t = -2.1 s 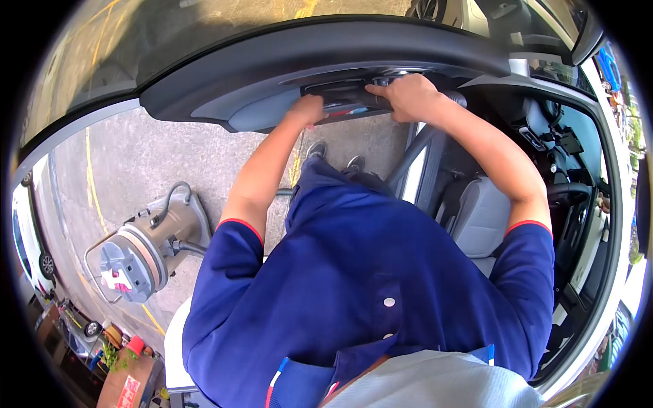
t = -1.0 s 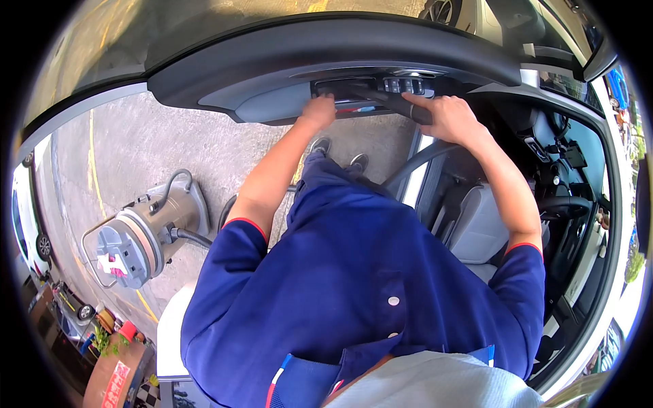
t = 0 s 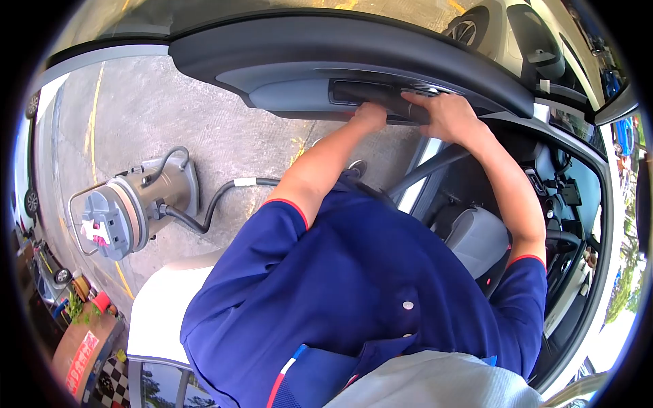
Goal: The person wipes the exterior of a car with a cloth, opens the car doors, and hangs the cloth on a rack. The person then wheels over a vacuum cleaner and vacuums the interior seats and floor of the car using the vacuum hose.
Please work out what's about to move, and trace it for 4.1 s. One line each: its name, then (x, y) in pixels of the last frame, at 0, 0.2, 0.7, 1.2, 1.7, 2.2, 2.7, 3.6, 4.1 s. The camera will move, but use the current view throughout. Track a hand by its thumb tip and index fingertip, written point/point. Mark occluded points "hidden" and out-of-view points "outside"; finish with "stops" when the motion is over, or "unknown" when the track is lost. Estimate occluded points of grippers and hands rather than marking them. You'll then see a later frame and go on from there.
black vacuum hose with nozzle: (406, 107) (389, 114) (469, 154) (492, 245) (509, 256) (508, 270) (500, 285) (481, 254) (484, 264)
left hand: (380, 118)/(378, 110) (386, 114)/(387, 103) (381, 118)/(379, 98) (438, 200)/(446, 181) (507, 275)/(507, 269) (512, 281)/(513, 279) (511, 295)/(509, 292) (488, 253)/(481, 247) (489, 218)/(489, 205)
right hand: (432, 128)/(408, 92) (404, 131)/(377, 93) (472, 173)/(473, 139) (481, 252)/(494, 243) (491, 257)/(501, 265) (500, 268)/(501, 259) (500, 281)/(495, 276) (481, 257)/(483, 263) (482, 268)/(480, 268)

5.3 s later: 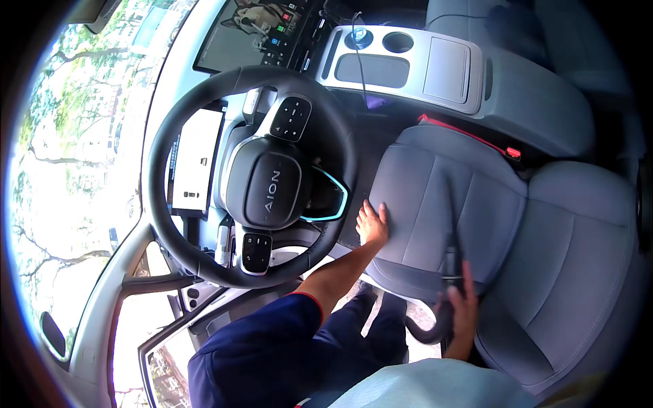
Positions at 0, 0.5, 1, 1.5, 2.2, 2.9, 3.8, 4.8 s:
black vacuum hose with nozzle: (451, 280) (413, 277) (426, 266) (471, 248) (466, 248) (390, 300) (402, 373) (394, 345)
left hand: (382, 206)/(364, 201) (381, 206)/(365, 199) (381, 206)/(365, 198) (381, 207)/(366, 197) (382, 207)/(366, 197) (345, 234)/(358, 231) (338, 341)/(334, 334) (353, 345)/(349, 339)
right hand: (453, 286)/(467, 262) (406, 296)/(427, 262) (419, 280)/(438, 249) (463, 251)/(485, 237) (458, 245)/(480, 234) (379, 311)/(403, 286) (403, 345)/(423, 331) (401, 319)/(413, 317)

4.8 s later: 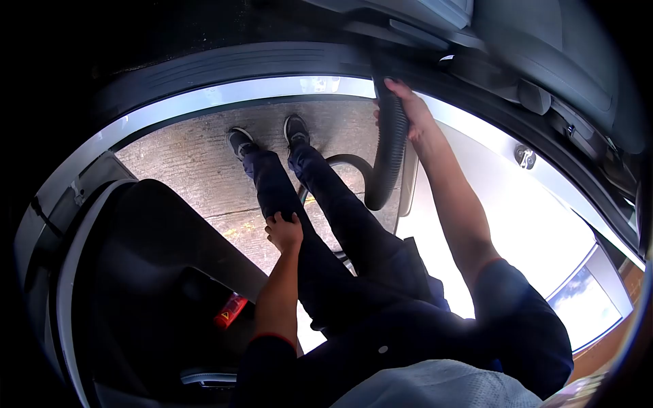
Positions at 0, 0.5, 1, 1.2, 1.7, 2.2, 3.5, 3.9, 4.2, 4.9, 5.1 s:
black vacuum hose with nozzle: (390, 148) (455, 143) (488, 126) (451, 142) (372, 169) (312, 167) (323, 79) (308, 78) (272, 67) (250, 66) (210, 64)
left hand: (293, 216)/(277, 214) (296, 215)/(282, 215) (295, 214)/(282, 214) (298, 214)/(285, 214) (297, 213)/(285, 215) (294, 208)/(281, 210) (306, 194)/(295, 195) (307, 190)/(298, 193) (310, 185)/(300, 188) (310, 190)/(300, 194) (311, 193)/(302, 197)
right hand: (382, 85)/(383, 85) (424, 85)/(419, 76) (426, 65)/(437, 70) (408, 81)/(418, 73) (341, 121)/(358, 85) (262, 122)/(289, 80) (243, 58)/(206, 41) (233, 62)/(194, 45) (191, 55)/(158, 45) (134, 65)/(114, 53) (109, 69)/(89, 59)

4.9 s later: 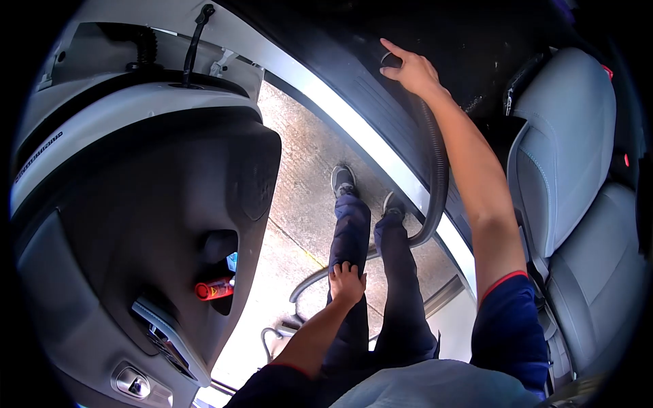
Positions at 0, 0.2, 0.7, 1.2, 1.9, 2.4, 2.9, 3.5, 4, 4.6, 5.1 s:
black vacuum hose with nozzle: (439, 173) (433, 149) (451, 132) (439, 154) (456, 217) (448, 175) (528, 112) (501, 137) (460, 115) (512, 132) (503, 96)
left hand: (364, 274)/(353, 269) (362, 277)/(351, 272) (359, 271)/(349, 268) (362, 274)/(351, 271) (364, 268)/(352, 265) (377, 269)/(361, 262) (459, 254)/(459, 234) (453, 293)/(462, 276) (443, 254)/(444, 245) (455, 279)/(465, 263) (460, 263)/(467, 241)
right hand: (383, 68)/(381, 38) (379, 48)/(377, 17) (402, 40)/(392, 8) (386, 57)/(394, 29) (417, 140)/(420, 96) (402, 79)/(413, 44) outside (431, 9)/outside outside (406, 24)/(409, 0) outside

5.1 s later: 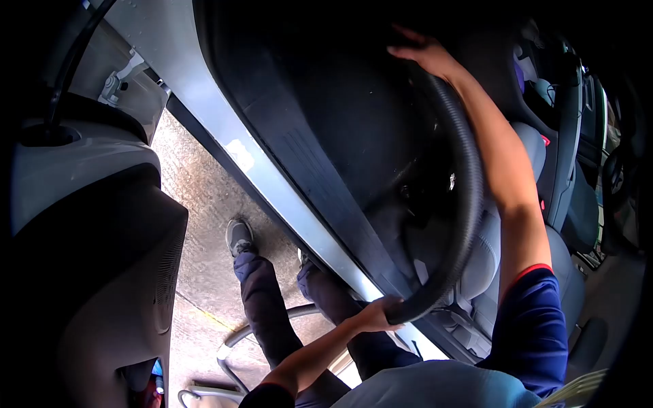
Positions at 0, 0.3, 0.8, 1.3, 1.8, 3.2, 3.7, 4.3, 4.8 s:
black vacuum hose with nozzle: (468, 184) (456, 194) (458, 205) (421, 163) (424, 150) (435, 150) (484, 210) (371, 209) (311, 186)
left hand: (400, 326)/(402, 304) (404, 327)/(406, 306) (400, 332)/(403, 310) (396, 297)/(387, 277) (409, 286)/(396, 268) (420, 295)/(416, 271) (408, 336)/(418, 307) (365, 329)/(370, 309) (351, 328)/(352, 310)
right hand: (386, 47)/(390, 24) (405, 57)/(413, 37) (420, 79)/(434, 61) (423, 37)/(423, 33) (408, 10)/(415, 8) outside (470, 81)/(471, 73) (447, 129)/(448, 138) (435, 125)/(427, 127)

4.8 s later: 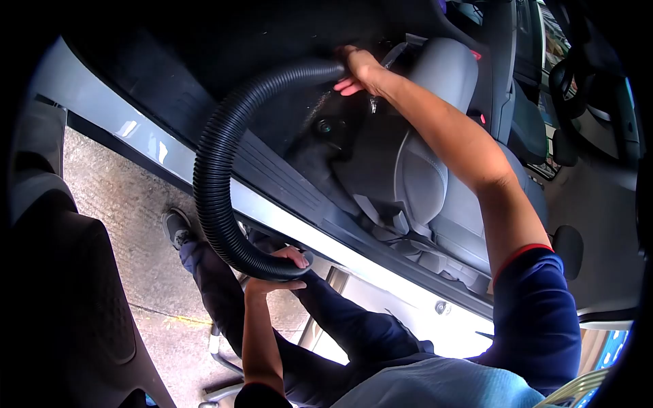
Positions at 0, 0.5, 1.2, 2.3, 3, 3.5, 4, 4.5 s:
black vacuum hose with nozzle: (216, 148) (312, 127) (206, 128) (197, 188) (195, 210) (177, 239) (199, 209) (195, 208)
left hand: (307, 287)/(302, 267) (319, 268)/(313, 253) (299, 258)/(287, 238) (303, 288)/(296, 266) (290, 307)/(275, 291) (282, 292)/(267, 282) (288, 288)/(274, 279) (283, 284)/(268, 275)
right hand: (342, 49)/(334, 53) (366, 18)/(360, 22) (349, 48)/(355, 47) (323, 102)/(332, 95) (310, 112)/(321, 103) (292, 134)/(303, 123) (330, 105)/(335, 103) (346, 104)/(351, 107)

